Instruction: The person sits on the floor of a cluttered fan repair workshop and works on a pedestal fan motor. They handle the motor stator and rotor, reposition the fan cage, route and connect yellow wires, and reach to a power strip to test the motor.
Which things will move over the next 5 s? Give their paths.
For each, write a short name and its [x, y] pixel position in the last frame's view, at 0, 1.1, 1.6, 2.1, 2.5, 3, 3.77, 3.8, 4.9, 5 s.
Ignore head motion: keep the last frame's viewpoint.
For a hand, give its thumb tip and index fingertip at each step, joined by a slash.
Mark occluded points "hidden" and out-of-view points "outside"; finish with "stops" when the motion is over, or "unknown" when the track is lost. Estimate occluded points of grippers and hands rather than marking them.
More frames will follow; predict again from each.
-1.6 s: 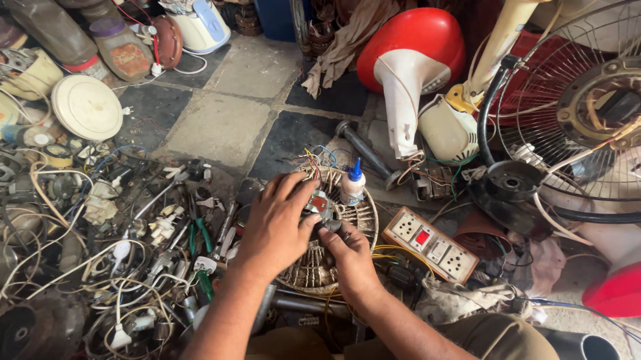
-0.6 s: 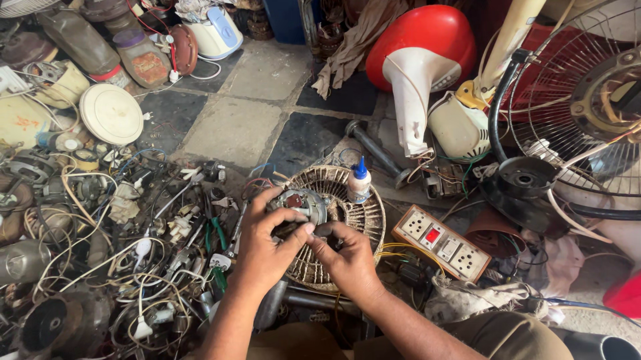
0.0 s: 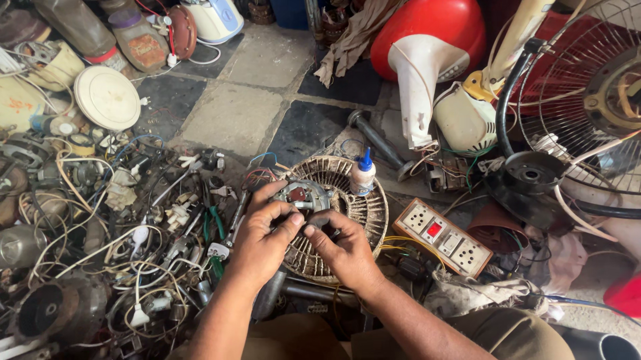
grey metal electric motor: [301, 202] [286, 216] [286, 216] [285, 214] [286, 212] [286, 213] [278, 214] [279, 214] [284, 213] [286, 214]
left hand: [298, 218]/[295, 216] [267, 221]/[261, 218] [273, 219]/[261, 215] [267, 219]/[264, 215] [269, 216]/[263, 211] [267, 214]/[259, 213] [249, 216]/[245, 213] [246, 216]/[242, 212] [259, 218]/[255, 217] [261, 219]/[256, 217]
right hand: [307, 232]/[308, 229] [296, 239]/[297, 242] [289, 237]/[290, 239] [287, 238]/[288, 237] [282, 233]/[286, 237] [277, 232]/[282, 247] [274, 233]/[272, 238] stops

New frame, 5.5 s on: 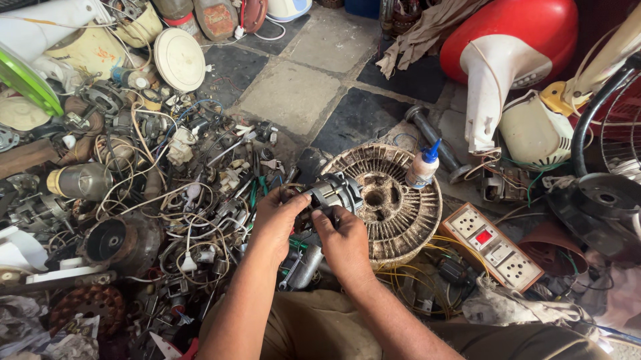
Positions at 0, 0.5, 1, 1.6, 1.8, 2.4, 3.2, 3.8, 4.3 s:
grey metal electric motor: [329, 196] [330, 195] [332, 197] [331, 197] [334, 198] [319, 204] [369, 182] [385, 174] [389, 183]
left hand: [306, 196]/[299, 197] [308, 196]/[304, 195] [311, 204]/[308, 199] [305, 221]/[302, 205] [312, 229]/[306, 206] [313, 230]/[305, 215] [391, 156]/[387, 135] [383, 168]/[383, 153] [368, 193]/[367, 193]
right hand: [317, 214]/[318, 219] [316, 210]/[321, 211] [318, 222]/[320, 217] [324, 216]/[324, 216] [329, 215]/[332, 211] [323, 221]/[315, 203] [445, 230]/[444, 217] [421, 210]/[421, 202] [441, 194]/[455, 172]

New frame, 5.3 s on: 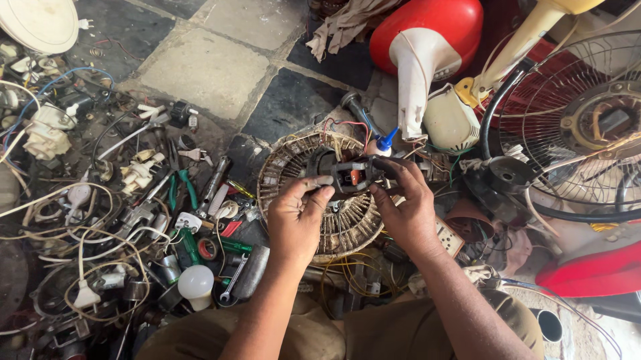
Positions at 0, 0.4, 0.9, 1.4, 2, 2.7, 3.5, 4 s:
left hand: [329, 190]/[329, 181] [337, 187]/[334, 179] [338, 187]/[337, 175] [348, 197]/[336, 163] [347, 187]/[342, 177] [343, 185]/[337, 177] [336, 186]/[334, 179] [340, 185]/[332, 179]

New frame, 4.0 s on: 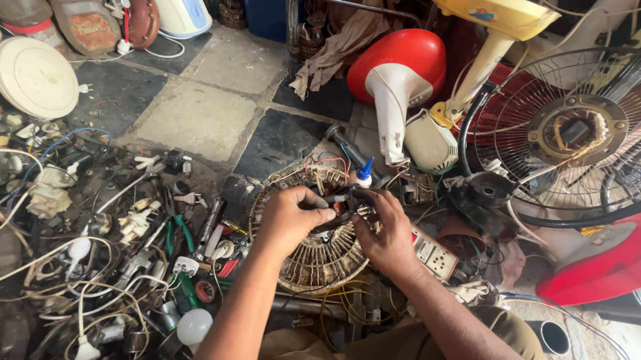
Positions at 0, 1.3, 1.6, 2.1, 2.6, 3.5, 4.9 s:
left hand: [332, 214]/[323, 210] [351, 136]/[342, 142] [337, 160]/[337, 144] [326, 201]/[326, 198] [330, 198]/[329, 193] [321, 197]/[313, 194] [335, 199]/[322, 203]
right hand: [355, 219]/[361, 191] [328, 216]/[352, 195] [327, 217]/[350, 201] [341, 219]/[361, 201] [345, 218]/[364, 200] stops

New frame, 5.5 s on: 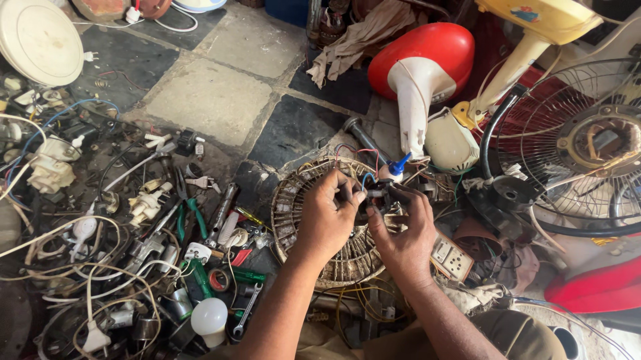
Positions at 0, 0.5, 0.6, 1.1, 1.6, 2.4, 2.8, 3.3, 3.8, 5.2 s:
grey metal electric motor: [369, 200] [371, 199] [371, 200] [371, 201] [363, 201] [354, 200] [362, 205] stops
yellow test wires: [359, 297] [359, 297] [359, 297] [359, 297] [359, 297] [359, 297] [359, 297] [359, 297] [359, 297] [373, 249]
left hand: [364, 193]/[348, 195] [366, 198]/[357, 196] [366, 199]/[358, 195] [356, 196]/[351, 189] [355, 231]/[337, 175] [355, 233]/[336, 188] [293, 210]/[270, 176] [144, 262]/[122, 247] [211, 208]/[197, 196] [313, 292]/[311, 283]
right hand: [370, 208]/[392, 191] [372, 210]/[396, 191] [374, 210]/[396, 193] [400, 219]/[398, 191] [392, 197]/[388, 185] [364, 179]/[360, 165] [449, 253]/[448, 241] [425, 247]/[426, 237] [483, 258]/[490, 243] [351, 277]/[350, 265]

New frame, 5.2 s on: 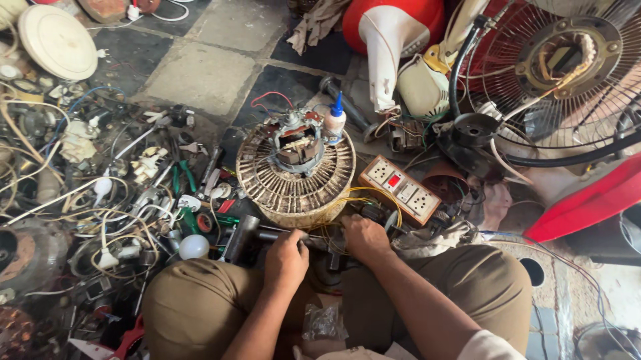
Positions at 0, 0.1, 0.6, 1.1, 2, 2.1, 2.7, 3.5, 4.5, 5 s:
yellow test wires: [361, 203] [359, 205] [352, 278] [228, 307] [291, 249] [291, 247] [283, 260] [283, 264] [291, 264] [289, 260]
left hand: [305, 242]/[304, 235] [301, 242]/[294, 232] [304, 244]/[325, 229] [189, 244]/[175, 233] [254, 194]/[265, 187] [255, 188]/[270, 185] [249, 187]/[258, 189] [289, 191]/[287, 190] [280, 193]/[276, 186] [279, 197]/[275, 189]
right hand: [343, 230]/[343, 220] [340, 235]/[345, 235] [401, 295]/[390, 278] [301, 343]/[286, 323] [289, 220]/[284, 227] [287, 223]/[285, 231] [305, 192]/[300, 196] [322, 179]/[322, 198] [344, 179]/[342, 175] [346, 175]/[347, 168]

